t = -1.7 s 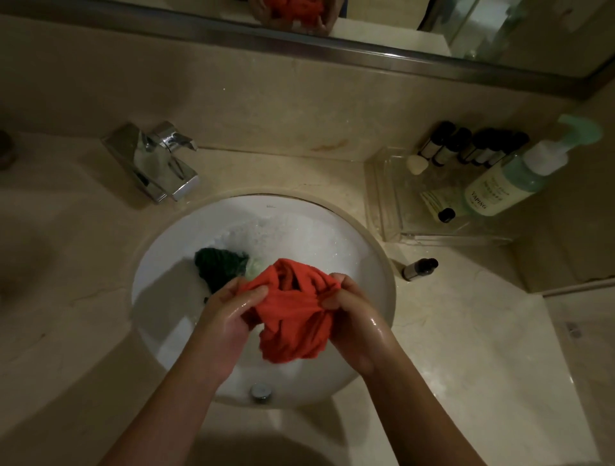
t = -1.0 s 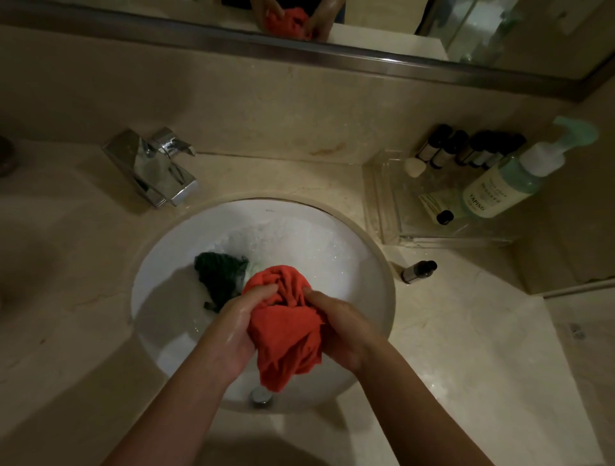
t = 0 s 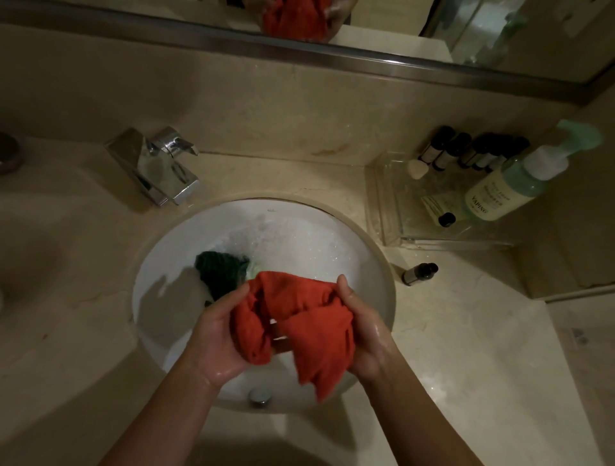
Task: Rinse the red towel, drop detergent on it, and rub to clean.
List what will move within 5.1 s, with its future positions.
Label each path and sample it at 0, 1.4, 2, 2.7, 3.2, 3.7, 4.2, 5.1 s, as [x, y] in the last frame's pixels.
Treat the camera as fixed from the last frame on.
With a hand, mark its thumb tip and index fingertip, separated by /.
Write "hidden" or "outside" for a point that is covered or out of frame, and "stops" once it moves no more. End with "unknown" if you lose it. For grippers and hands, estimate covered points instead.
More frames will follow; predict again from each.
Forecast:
red towel: [300, 322] [272, 271] [278, 254] [273, 251] [282, 266] [292, 313] [306, 315] [339, 327]
left hand: [264, 279]/[288, 281] [228, 262]/[232, 232] [213, 231]/[215, 227] [226, 264]/[202, 204] [285, 261]/[263, 237] [293, 287]/[290, 279] [305, 299]/[322, 295] [339, 315]/[344, 298]
right hand: [331, 282]/[300, 292] [315, 258]/[323, 252] [344, 254]/[348, 249] [364, 252]/[352, 230] [268, 322]/[248, 272] [305, 300]/[305, 285] [354, 290]/[350, 281] [403, 273]/[410, 266]

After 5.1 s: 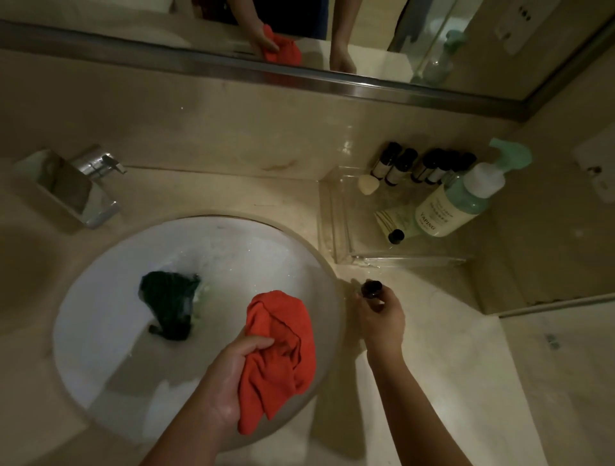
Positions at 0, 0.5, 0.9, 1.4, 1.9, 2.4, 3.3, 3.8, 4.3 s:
red towel: [278, 356] [240, 346] [228, 350] [238, 346] [243, 345] [241, 346] [234, 340] [239, 326] [238, 328]
small dark detergent bottle: [373, 293] [278, 307] [239, 319] [245, 309] [236, 312] [223, 314] [230, 303] [256, 296] [236, 306]
left hand: [275, 343]/[287, 322] [235, 332]/[253, 320] [223, 334]/[240, 319] [233, 333]/[244, 308] [237, 332]/[247, 300] [234, 333]/[247, 299] [240, 318]/[242, 287] [238, 310]/[240, 280] [241, 312]/[244, 279]
right hand: [353, 292]/[362, 284] [275, 314]/[284, 276] [248, 322]/[260, 303] [258, 302]/[261, 294] [252, 298]/[251, 296] [248, 293]/[255, 285] [257, 283]/[256, 276] [282, 277]/[278, 274] [267, 284]/[266, 279]

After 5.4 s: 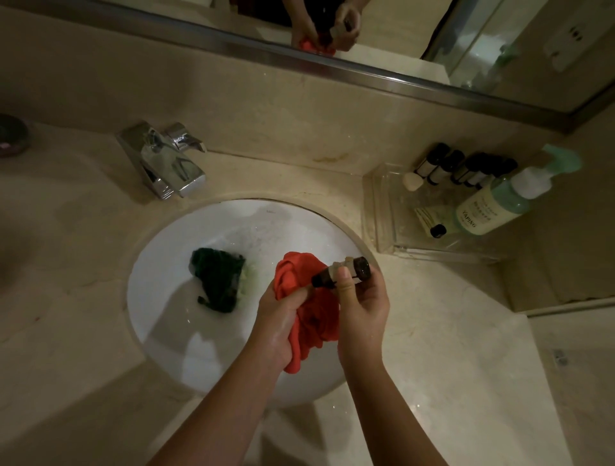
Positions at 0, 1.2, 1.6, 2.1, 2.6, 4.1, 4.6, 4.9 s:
red towel: [309, 312] [302, 309] [302, 310] [303, 313] [300, 314] [299, 316] [300, 313] [295, 312]
small dark detergent bottle: [341, 273] [337, 269] [336, 270] [341, 271] [329, 276] [339, 271] [341, 271] [343, 279]
left hand: [316, 283]/[311, 273] [311, 281]/[305, 272] [313, 282]/[306, 273] [310, 285]/[305, 275] [307, 287]/[306, 279] [314, 289]/[308, 281] [311, 286]/[301, 276] [306, 278]/[292, 273]
right hand: [338, 266]/[340, 261] [333, 264]/[329, 260] [328, 267]/[334, 257] [333, 265]/[341, 245] [325, 270]/[329, 255] [331, 266]/[331, 260] [338, 267]/[345, 254] [346, 270]/[347, 269]

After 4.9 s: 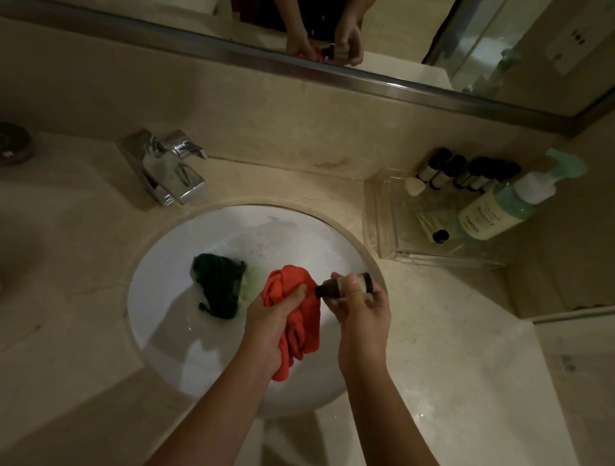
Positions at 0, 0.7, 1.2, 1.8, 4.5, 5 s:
red towel: [296, 319] [322, 327] [327, 330] [286, 322] hidden [222, 257]
small dark detergent bottle: [344, 286] [390, 307] [420, 299] [414, 298] stops
left hand: [307, 285]/[293, 280] [333, 309]/[328, 298] [338, 302]/[334, 296] [294, 293]/[296, 291] unknown
right hand: [347, 277]/[349, 276] [395, 293]/[376, 298] [421, 287]/[409, 287] [281, 308]/[287, 282] unknown

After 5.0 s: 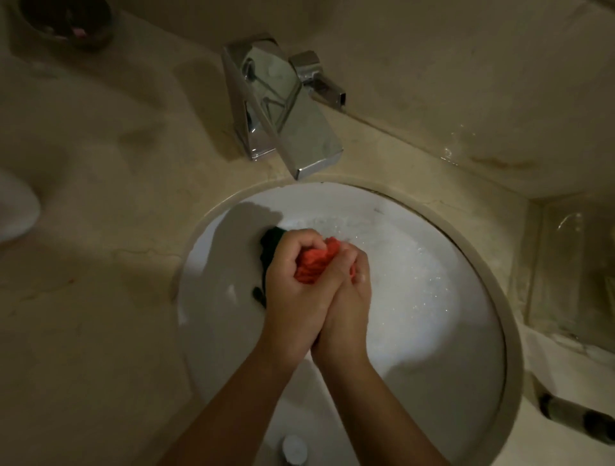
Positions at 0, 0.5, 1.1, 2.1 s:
red towel: [317, 262] [313, 286] [339, 283] [332, 302]
left hand: [349, 243]/[336, 250] [297, 236]/[312, 242] [305, 255]/[327, 280] [323, 272]/[325, 265]
right hand: [326, 247]/[319, 246] [328, 251]/[317, 251] [311, 256]/[311, 278] [381, 264]/[376, 256]

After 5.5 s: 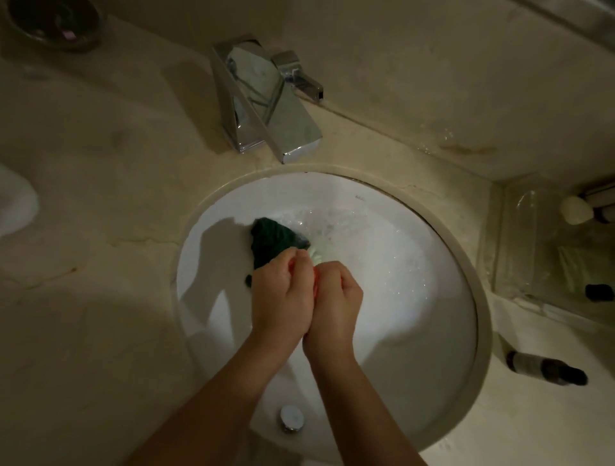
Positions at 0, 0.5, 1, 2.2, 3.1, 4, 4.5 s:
red towel: [316, 283] [330, 253] [325, 272] [317, 289] [307, 261] [298, 283] [297, 270]
left hand: [302, 249]/[310, 282] [293, 239]/[314, 238] [332, 274]/[316, 233] [300, 253]/[316, 254] [317, 253]/[293, 230] [318, 266]/[300, 283] [304, 242]/[296, 240]

